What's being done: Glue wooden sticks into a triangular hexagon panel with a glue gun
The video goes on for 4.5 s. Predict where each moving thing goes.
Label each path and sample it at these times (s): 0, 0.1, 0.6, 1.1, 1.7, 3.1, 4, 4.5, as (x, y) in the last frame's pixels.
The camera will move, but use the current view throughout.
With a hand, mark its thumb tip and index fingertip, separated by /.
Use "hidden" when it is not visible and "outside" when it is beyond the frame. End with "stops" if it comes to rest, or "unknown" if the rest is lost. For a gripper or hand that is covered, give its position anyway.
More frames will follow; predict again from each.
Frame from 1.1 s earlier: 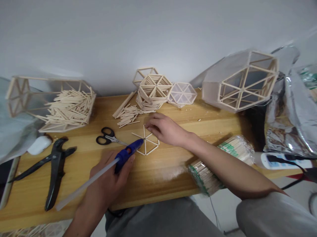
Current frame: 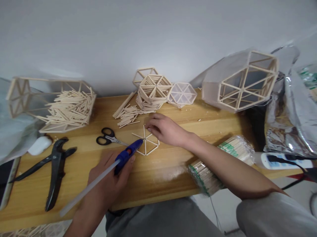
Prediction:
blue hot glue gun: (127, 154) (127, 154) (127, 152) (128, 151) (129, 151) (113, 146) (89, 126) (88, 128)
left hand: (131, 156)/(127, 157) (132, 156)/(127, 159) (132, 154)/(128, 151) (133, 153)/(128, 150) (133, 153)/(130, 153) (118, 150)/(112, 159) (88, 127)/(108, 132) (85, 129)/(106, 139)
right hand: (149, 128)/(146, 130) (149, 127)/(146, 130) (149, 128)/(145, 130) (149, 127)/(145, 130) (149, 127)/(146, 130) (150, 126)/(147, 130) (140, 122)/(140, 123) (145, 122)/(141, 124)

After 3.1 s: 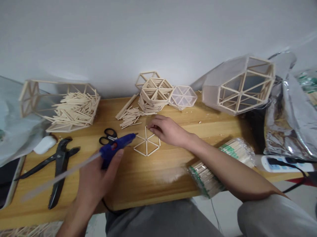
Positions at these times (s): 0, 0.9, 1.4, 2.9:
blue hot glue gun: (115, 146) (94, 126) (93, 128) (109, 129)
left hand: (120, 150)/(115, 158) (94, 127)/(111, 132) (90, 129)/(109, 139) (110, 131)/(115, 143)
right hand: (151, 128)/(149, 131) (142, 124)/(142, 125) (147, 123)/(143, 125) (142, 126)/(140, 127)

